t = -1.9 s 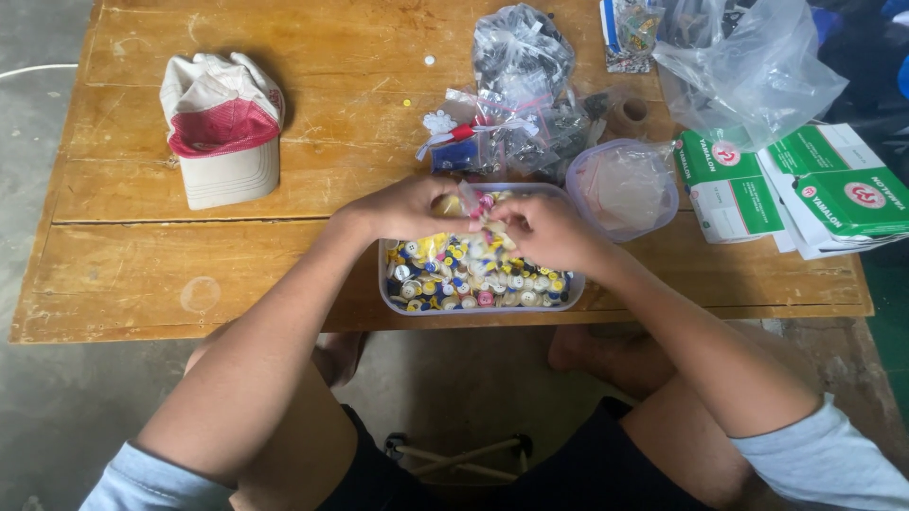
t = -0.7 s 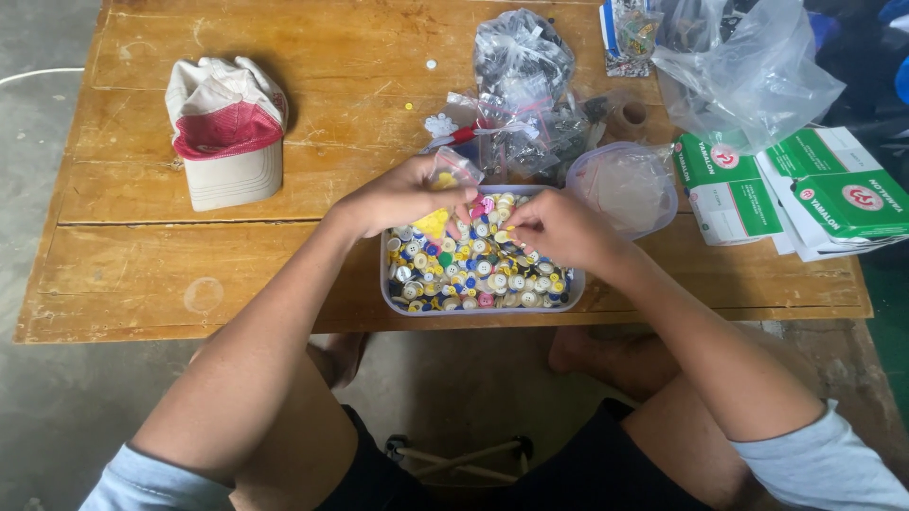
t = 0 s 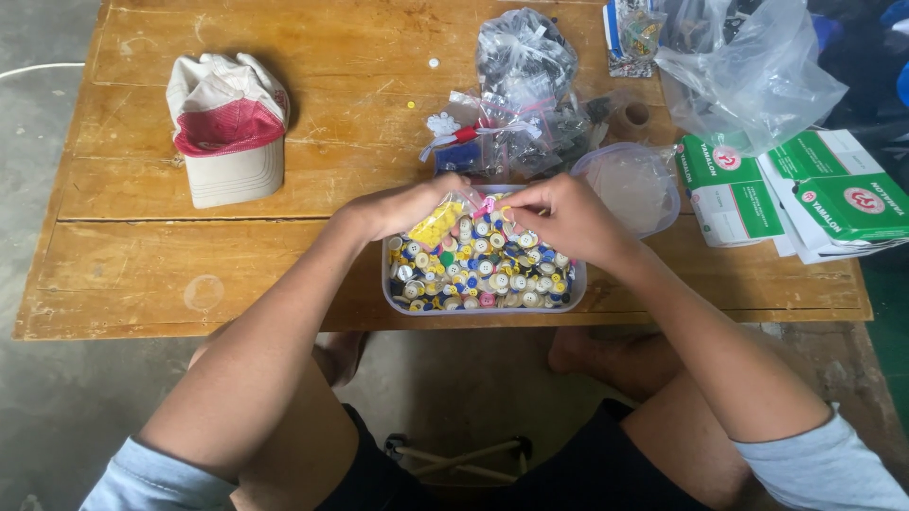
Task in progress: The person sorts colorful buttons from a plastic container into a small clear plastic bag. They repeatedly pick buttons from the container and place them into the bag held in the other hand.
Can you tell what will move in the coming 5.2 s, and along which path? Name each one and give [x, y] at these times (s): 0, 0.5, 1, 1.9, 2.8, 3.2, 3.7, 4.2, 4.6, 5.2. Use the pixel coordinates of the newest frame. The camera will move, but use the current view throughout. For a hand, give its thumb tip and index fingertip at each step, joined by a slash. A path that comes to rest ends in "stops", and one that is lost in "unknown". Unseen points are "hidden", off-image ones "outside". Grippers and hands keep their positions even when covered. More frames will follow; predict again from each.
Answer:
small clear zip bag of yellow buttons: [442, 217] [454, 223] [459, 222] [454, 184] [463, 204] [464, 212] [468, 215] [467, 195] [464, 170] [471, 197]
left hand: [476, 181]/[477, 200] [490, 226]/[492, 219] [494, 222]/[493, 209] [463, 205]/[455, 189] [478, 232]/[482, 210] [482, 234]/[488, 215] [494, 221]/[503, 212] [493, 191]/[501, 184] [495, 190]/[481, 169] [493, 213]/[493, 196]
right hand: [514, 214]/[497, 206] [499, 201]/[482, 187] [493, 205]/[479, 187] [498, 274]/[497, 268] [494, 247]/[483, 234] [494, 208]/[485, 197] [502, 191]/[487, 182] [509, 176]/[501, 170] [520, 267]/[518, 264] [506, 268]/[506, 272]

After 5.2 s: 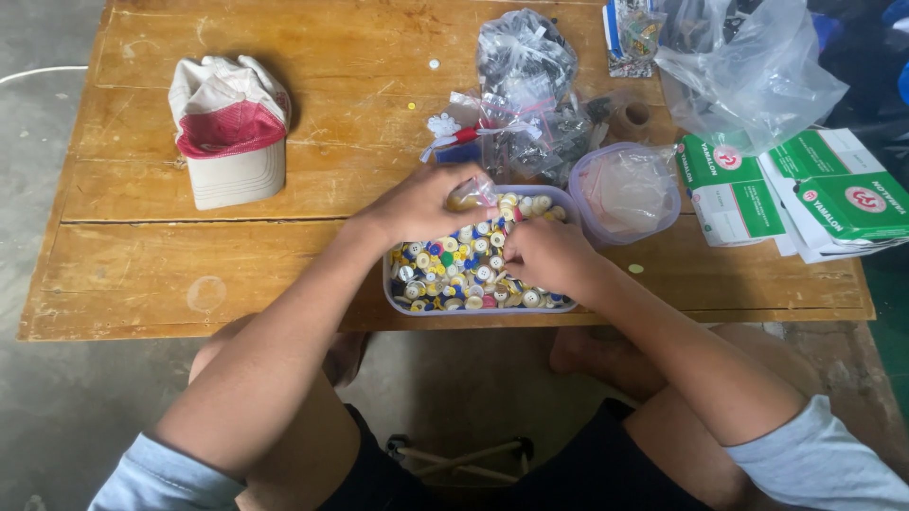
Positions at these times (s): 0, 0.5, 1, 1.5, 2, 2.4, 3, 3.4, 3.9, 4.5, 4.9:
left hand: [492, 211]/[492, 195] [489, 204]/[487, 191] [482, 223]/[486, 213] [490, 227]/[497, 208] [477, 210]/[483, 171] [476, 213]/[484, 175] [472, 203]/[480, 191] [471, 201]/[479, 203] [478, 198]/[484, 189] [467, 157]/[472, 165] [495, 232]/[501, 196]
right hand: [506, 266]/[506, 270] [509, 269]/[508, 270] [502, 223]/[494, 221] [495, 199]/[480, 189] [500, 246]/[492, 242] [494, 248]/[490, 243] [496, 230]/[488, 224] [507, 242]/[506, 236] [517, 268]/[517, 259] [516, 231]/[506, 234] [515, 185]/[505, 176]

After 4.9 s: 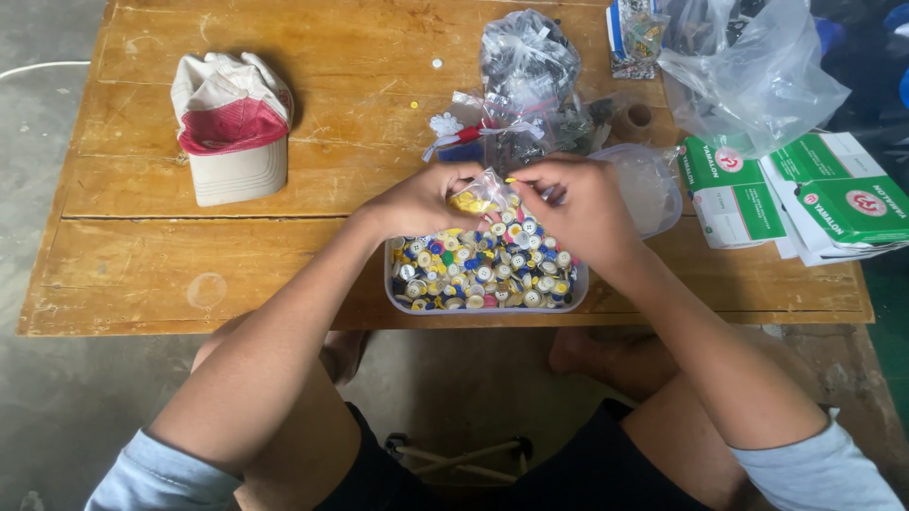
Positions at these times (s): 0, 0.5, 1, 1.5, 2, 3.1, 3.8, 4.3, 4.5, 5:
small clear zip bag of yellow buttons: [479, 196] [479, 192] [481, 194] [478, 195] [493, 194] [497, 201] [498, 187] [472, 150] [437, 123] [433, 129]
left hand: [498, 232]/[504, 197] [502, 217]/[512, 193] [505, 227]/[518, 195] [506, 224]/[519, 192] [512, 236]/[513, 210] [512, 241]/[502, 233] [510, 218]/[493, 228] [488, 170]/[485, 160] [457, 138]/[453, 135] [461, 153]/[457, 136]
right hand: [519, 186]/[509, 177] [519, 180]/[491, 170] [517, 180]/[516, 163] [503, 194]/[497, 156] [523, 186]/[528, 144] [515, 195]/[505, 140] [524, 170]/[523, 126] [540, 159]/[538, 144] [523, 230]/[520, 215] [511, 240]/[509, 241]

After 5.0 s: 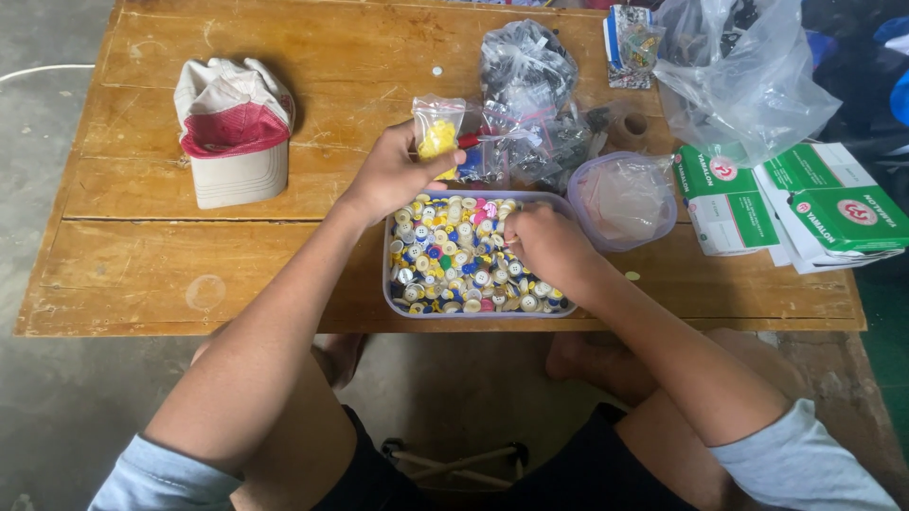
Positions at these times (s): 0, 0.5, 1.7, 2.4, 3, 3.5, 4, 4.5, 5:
small clear zip bag of yellow buttons: [438, 135] [459, 158] [467, 188] [469, 179] [466, 175] [463, 172] [466, 165] [468, 164] [471, 157]
yellow button: hidden hidden hidden [487, 206] [494, 199] [497, 195] [501, 189] [500, 191] [510, 176]
left hand: [465, 159]/[461, 142] [461, 190]/[464, 175] [473, 219]/[467, 212] [498, 208]/[498, 194] [494, 205]/[494, 177] [489, 200]/[491, 180] [498, 190]/[498, 168] [502, 189]/[499, 161] [506, 170]/[502, 162]
right hand: [512, 245]/[510, 246] [509, 255]/[505, 255] [493, 258]/[489, 256] [498, 219]/[485, 207] [497, 213]/[490, 196] [495, 207]/[491, 194] [500, 204]/[497, 188] [501, 203]/[497, 188] [511, 186]/[515, 171]

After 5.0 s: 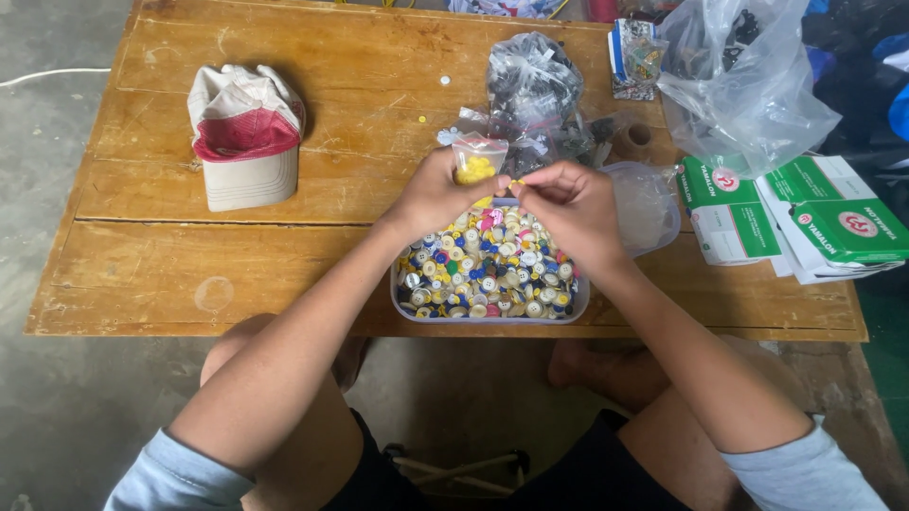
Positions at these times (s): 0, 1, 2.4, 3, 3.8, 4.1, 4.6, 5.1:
small clear zip bag of yellow buttons: [477, 165] [485, 208] [482, 219] [485, 218] [483, 223] [481, 217] stops
left hand: [512, 178]/[508, 171] [503, 223]/[487, 233] [494, 232]/[463, 245] [498, 233]/[462, 247] [497, 238]/[462, 250] [495, 237]/[463, 246] [503, 232]/[495, 210] [496, 230]/[494, 214]
right hand: [516, 194]/[520, 179] [507, 187]/[493, 182] [523, 319]/[522, 299] [516, 258]/[511, 263] [511, 257]/[509, 261] [521, 258]/[523, 261] [512, 295]/[514, 289] [506, 295]/[509, 284]

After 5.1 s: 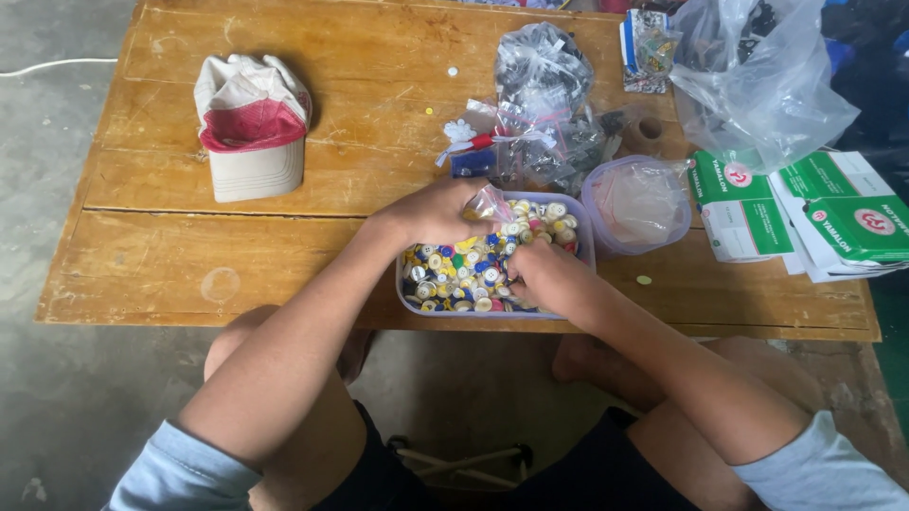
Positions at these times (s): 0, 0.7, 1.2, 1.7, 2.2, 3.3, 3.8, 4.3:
small clear zip bag of yellow buttons: [484, 209] [487, 200] [475, 189] [481, 196] [484, 214] [487, 213] [482, 205] [476, 198]
left hand: [501, 225]/[500, 209] [515, 227]/[511, 219] [506, 206]/[505, 199] [503, 219]/[506, 208] [497, 237]/[506, 221] [501, 238]/[506, 223] [498, 227]/[504, 216] [500, 210]/[496, 207]
right hand: [511, 291]/[514, 280] [511, 234]/[504, 221] [520, 215]/[514, 203] [524, 217]/[517, 208] [515, 201]/[508, 190] [508, 200]/[494, 191] [518, 206]/[508, 194] [543, 247]/[528, 247]

